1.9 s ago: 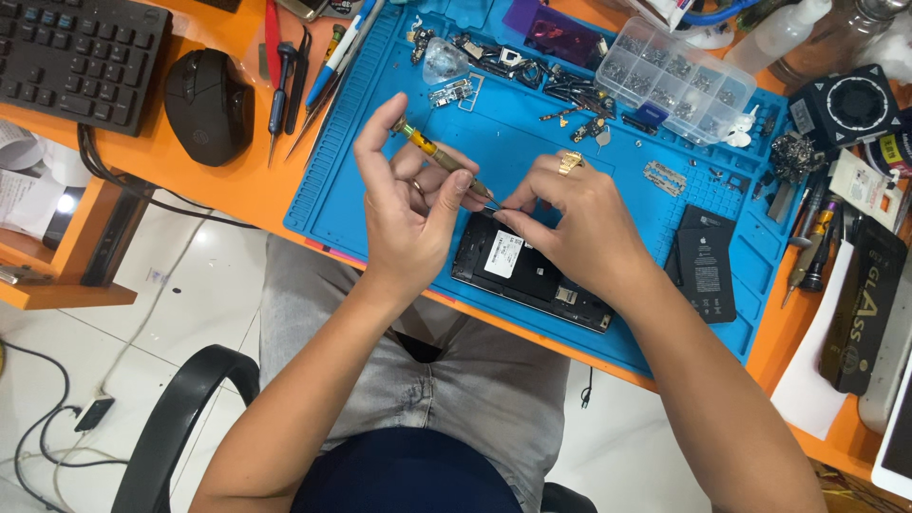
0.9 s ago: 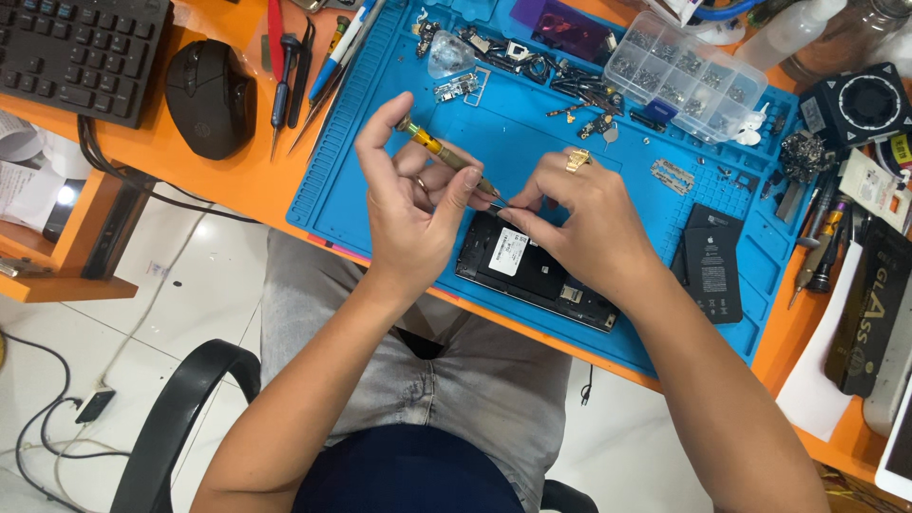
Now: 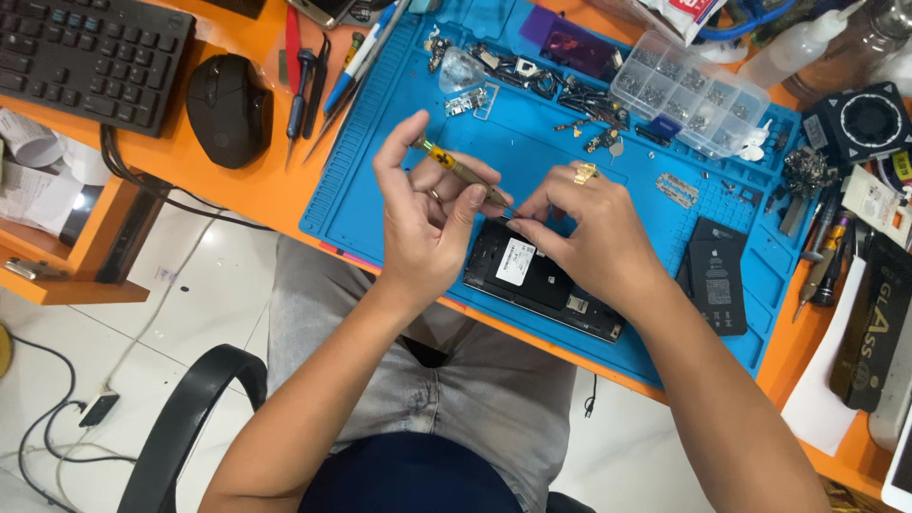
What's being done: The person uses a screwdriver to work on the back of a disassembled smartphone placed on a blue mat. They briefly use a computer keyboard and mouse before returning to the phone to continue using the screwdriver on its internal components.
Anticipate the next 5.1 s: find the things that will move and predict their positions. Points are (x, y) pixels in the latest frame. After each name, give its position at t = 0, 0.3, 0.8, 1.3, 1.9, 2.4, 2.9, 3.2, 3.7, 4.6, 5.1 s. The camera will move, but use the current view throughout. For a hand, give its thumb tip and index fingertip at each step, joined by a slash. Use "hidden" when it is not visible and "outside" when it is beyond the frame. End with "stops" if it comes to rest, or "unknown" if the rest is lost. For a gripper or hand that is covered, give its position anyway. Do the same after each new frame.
yellow precision screwdriver: (465, 172) (467, 173) (443, 223) (440, 257) hidden hidden hidden hidden (352, 135) (348, 135) (451, 189)
left hand: (480, 189)/(430, 123) (485, 191)/(430, 122) (457, 229)/(434, 186) (457, 267)/(439, 233) (473, 277)/(493, 261) (477, 281)/(483, 249) (474, 287)/(498, 267) (471, 286)/(494, 261) (364, 140)/(303, 78) (360, 135)/(295, 84) (460, 203)/(415, 139)
right hand: (510, 225)/(527, 223) (524, 217)/(524, 217) (521, 236)/(517, 217) (516, 232)/(513, 220) (516, 231)/(513, 218) (516, 231)/(511, 217) (517, 232)/(512, 218) (518, 231)/(513, 219) (511, 236)/(504, 218) (511, 235)/(503, 212) (498, 246)/(500, 227)

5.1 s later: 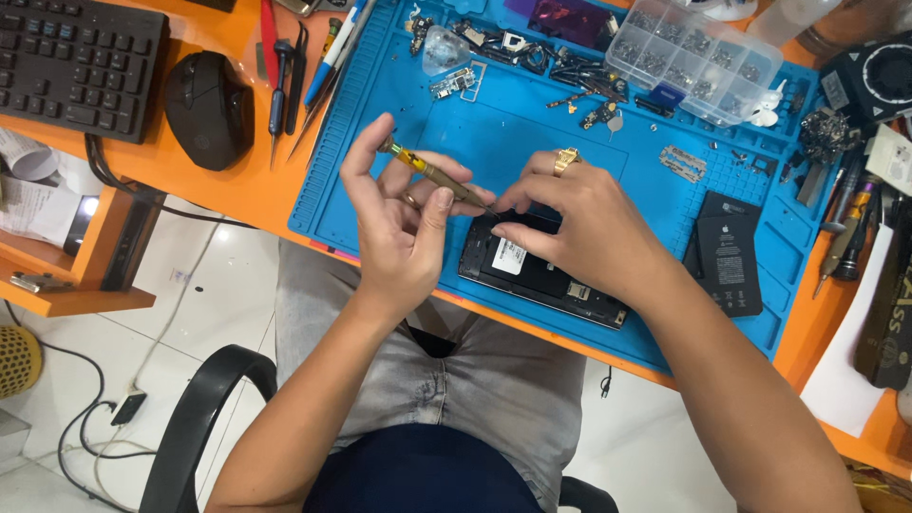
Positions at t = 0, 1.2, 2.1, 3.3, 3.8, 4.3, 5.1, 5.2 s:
yellow precision screwdriver: (437, 175) (449, 183) (449, 183) (490, 215) (494, 213) (443, 184) (363, 137) (403, 151)
left hand: (448, 189)/(395, 124) (460, 194)/(406, 134) (461, 195)/(404, 135) (486, 222)/(493, 194) (484, 216)/(509, 183) (495, 218)/(503, 185) (375, 148)/(305, 92) (410, 164)/(352, 108)
right hand: (495, 232)/(495, 212) (496, 226)/(509, 222) (496, 226)/(515, 226) (503, 218)/(511, 209) (505, 207)/(522, 216) (517, 216)/(505, 200) (499, 218)/(493, 191) (495, 225)/(489, 190)

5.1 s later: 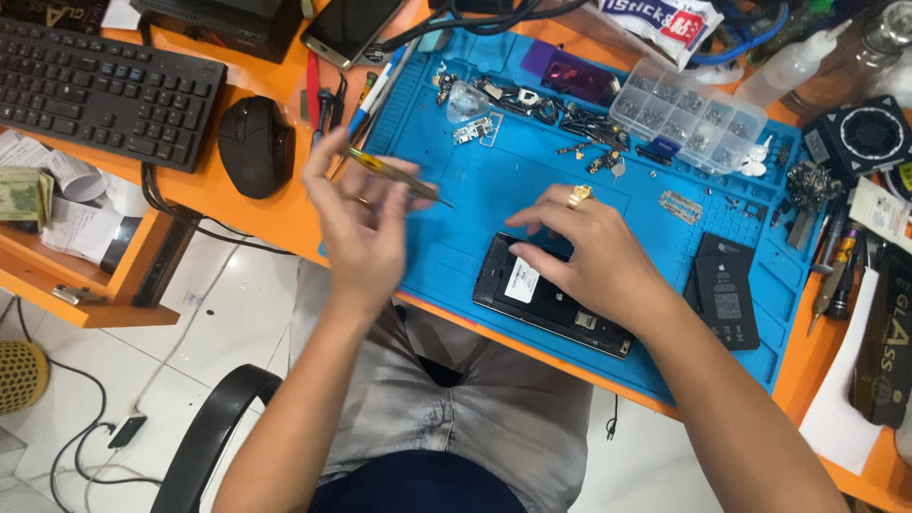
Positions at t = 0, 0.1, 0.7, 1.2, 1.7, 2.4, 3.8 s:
yellow precision screwdriver: (395, 174) (430, 187) (460, 199) (466, 204) (478, 223) (468, 283) hidden
left hand: (404, 184)/(349, 135) (435, 199)/(389, 150) (464, 209)/(424, 158) (470, 214)/(427, 162) (480, 230)/(436, 186) (476, 288)/(465, 265) (480, 282)/(501, 251)
right hand: (512, 249)/(506, 225) (508, 256)/(503, 224) (512, 250)/(512, 234) (514, 248)/(516, 242) (511, 256)/(510, 233) stops

